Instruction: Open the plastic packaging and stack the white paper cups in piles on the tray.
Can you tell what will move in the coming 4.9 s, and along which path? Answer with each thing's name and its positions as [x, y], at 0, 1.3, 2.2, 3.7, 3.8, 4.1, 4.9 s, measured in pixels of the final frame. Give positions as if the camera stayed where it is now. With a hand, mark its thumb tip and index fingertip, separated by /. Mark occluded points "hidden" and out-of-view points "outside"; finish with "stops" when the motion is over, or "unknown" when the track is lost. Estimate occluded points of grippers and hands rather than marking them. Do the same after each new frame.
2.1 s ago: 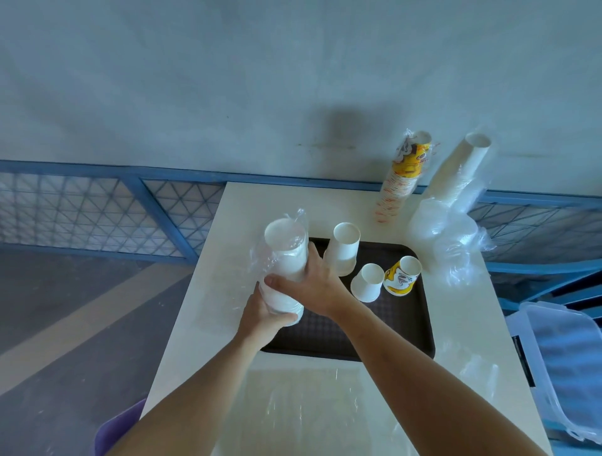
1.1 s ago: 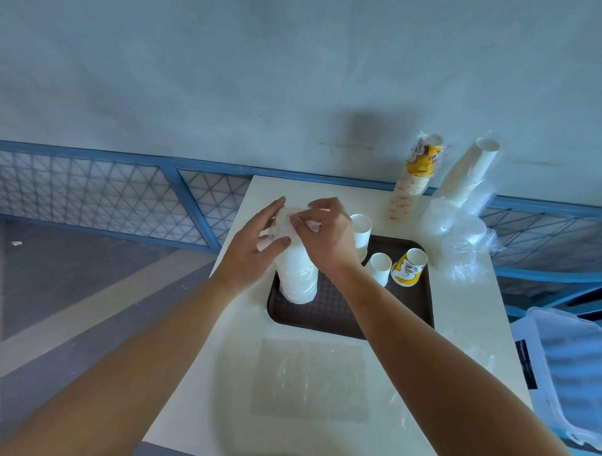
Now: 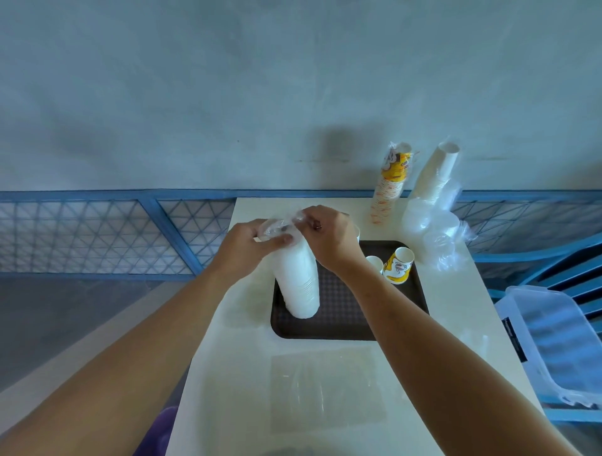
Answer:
clear plastic cup sleeve: [292, 252] [294, 239] [298, 238] [246, 143] [245, 132] [246, 152] [320, 250]
left hand: [292, 237]/[287, 230] [296, 238]/[287, 234] [276, 212]/[280, 207] unknown
right hand: [300, 218]/[305, 224] [310, 229]/[308, 228] [306, 222]/[300, 208] [310, 186]/[324, 195] [308, 191]/[323, 193] [319, 224]/[330, 211] [396, 271]/[409, 289]

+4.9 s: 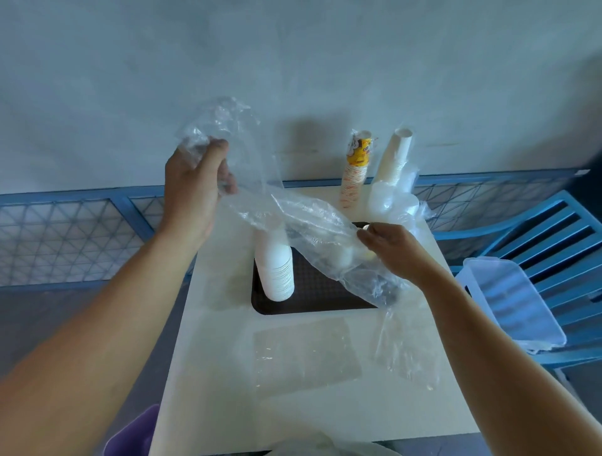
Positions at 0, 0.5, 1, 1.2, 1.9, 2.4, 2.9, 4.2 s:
clear plastic cup sleeve: [292, 214] [339, 278] [318, 289] [318, 304] [323, 354] [334, 358] [327, 362] [320, 355]
left hand: [222, 141]/[220, 147] [256, 240]/[240, 231] [227, 271]/[199, 251] [225, 301]/[212, 276] [272, 368]/[254, 342] [288, 367]/[274, 340] [302, 373]/[294, 337] [287, 284]/[242, 255]
right hand: [359, 233]/[372, 249] [414, 277]/[422, 289] [381, 297]/[405, 296] [377, 308]/[395, 304] [370, 337]/[370, 310] [321, 369]/[316, 341] [321, 369]/[321, 337] [291, 261]/[305, 220]

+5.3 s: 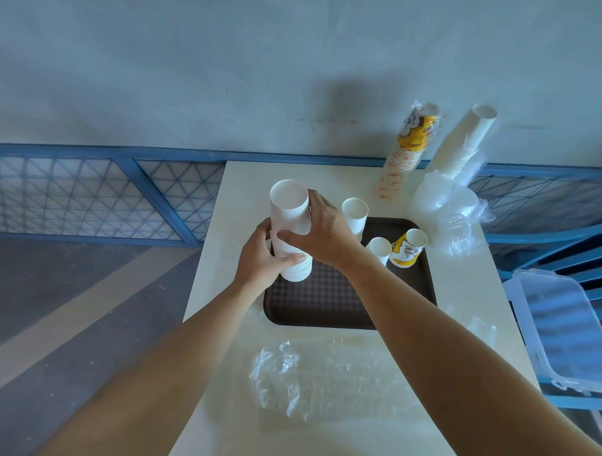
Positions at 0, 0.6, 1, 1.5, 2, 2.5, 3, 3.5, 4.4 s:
stack of white paper cups: [292, 235] [293, 247] [295, 254] [294, 238] [293, 235] [294, 235] [296, 234] [296, 251] [298, 251]
short stack of white paper cups: [290, 207] [290, 207] [294, 196] [361, 167] [390, 180] [353, 210] [356, 211] [356, 211] hidden
short stack of white paper cups: hidden hidden hidden hidden hidden hidden hidden [296, 213] [324, 179]
left hand: [304, 258]/[283, 223] [304, 262]/[288, 234] [306, 256]/[288, 230] [304, 255]/[292, 234] [307, 245]/[288, 216] [306, 246]/[288, 217] [309, 245]/[293, 213] [303, 265]/[275, 214] [304, 256]/[288, 223]
right hand: [281, 231]/[301, 196] [279, 231]/[302, 207] [282, 216]/[310, 195] [352, 159]/[358, 164] [376, 180]/[396, 177] [340, 218]/[364, 203] [343, 186]/[358, 165] [282, 234]/[302, 205] [300, 192]/[330, 175]

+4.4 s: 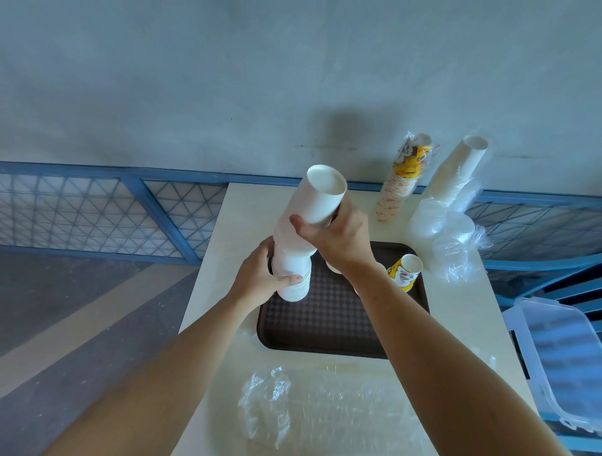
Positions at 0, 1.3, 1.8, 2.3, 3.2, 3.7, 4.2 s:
stack of white paper cups: [293, 275] [304, 255] [299, 260] [284, 270] [292, 263] [300, 259] [301, 255]
short stack of white paper cups: [310, 209] [352, 234] [349, 237] [349, 237] [349, 237] [349, 237] hidden
short stack of white paper cups: hidden hidden hidden [286, 238] [358, 186] [374, 193] [356, 223]
left hand: [297, 280]/[283, 246] [299, 275]/[287, 249] [299, 291]/[279, 242] [289, 302]/[258, 250] [304, 274]/[290, 244] [303, 275]/[287, 248] [300, 271]/[286, 246]
right hand: [292, 217]/[323, 202] [332, 243]/[367, 214] [277, 264]/[302, 217] [276, 255]/[302, 233] [353, 176]/[373, 172] [353, 202]/[387, 186] [335, 234]/[368, 204]

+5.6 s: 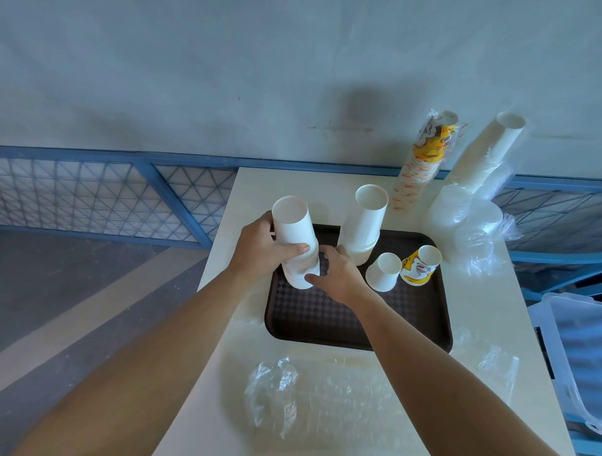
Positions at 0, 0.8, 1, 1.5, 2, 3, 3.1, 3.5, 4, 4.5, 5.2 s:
stack of white paper cups: [301, 273] [297, 271] [307, 266] [307, 266] [307, 266] [307, 266] [307, 266] [307, 266] [307, 266] [307, 266] [303, 257]
short stack of white paper cups: [295, 230] [263, 199] [259, 199] [250, 186] [250, 184] [291, 160] [300, 157] [346, 150] [378, 187] [372, 197] [372, 197]
short stack of white paper cups: hidden [298, 247] [300, 245] [310, 234] [328, 208] [378, 187] [372, 198] [369, 211] hidden hidden hidden
left hand: [307, 245]/[288, 216] [274, 209]/[259, 194] [271, 208]/[254, 193] [264, 193]/[246, 180] [268, 193]/[248, 180] [305, 168]/[289, 159] [314, 164]/[296, 154] [365, 161]/[338, 149] [394, 206]/[371, 179] [375, 211]/[339, 165] [279, 248]/[273, 232]
right hand: [307, 277]/[318, 250] [287, 267]/[307, 241] [288, 263]/[310, 241] [297, 247]/[324, 226] [312, 213]/[344, 204] [361, 199]/[395, 186] [356, 212]/[387, 199] [368, 231]/[396, 190] [425, 226]/[429, 199] [401, 234]/[395, 233] [294, 263]/[310, 237]

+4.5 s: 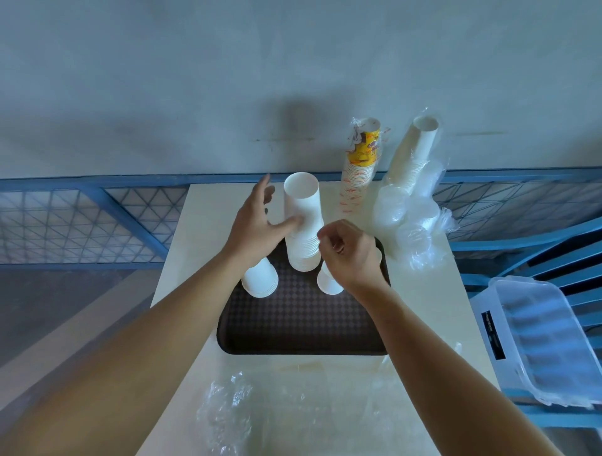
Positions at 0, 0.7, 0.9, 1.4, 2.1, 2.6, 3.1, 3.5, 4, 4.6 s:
stack of white paper cups: [261, 278] [251, 269] [252, 266] [254, 250] [319, 124] [307, 172] [298, 193] [292, 193] stops
left hand: [302, 219]/[267, 177] [218, 263]/[213, 247] [214, 273]/[210, 252] [251, 298]/[237, 256] [306, 232]/[287, 201] [300, 238]/[280, 201] [283, 227]/[273, 198] [277, 230]/[271, 202] [290, 233]/[277, 209] [396, 242]/[377, 219]
right hand: [327, 239]/[322, 238] [237, 277]/[253, 249] [237, 272]/[257, 247] [239, 249]/[265, 226] [305, 111]/[346, 92] [290, 173]/[322, 152] [281, 200]/[312, 179] [267, 206]/[305, 177] [328, 211]/[345, 182] [421, 236]/[418, 214]

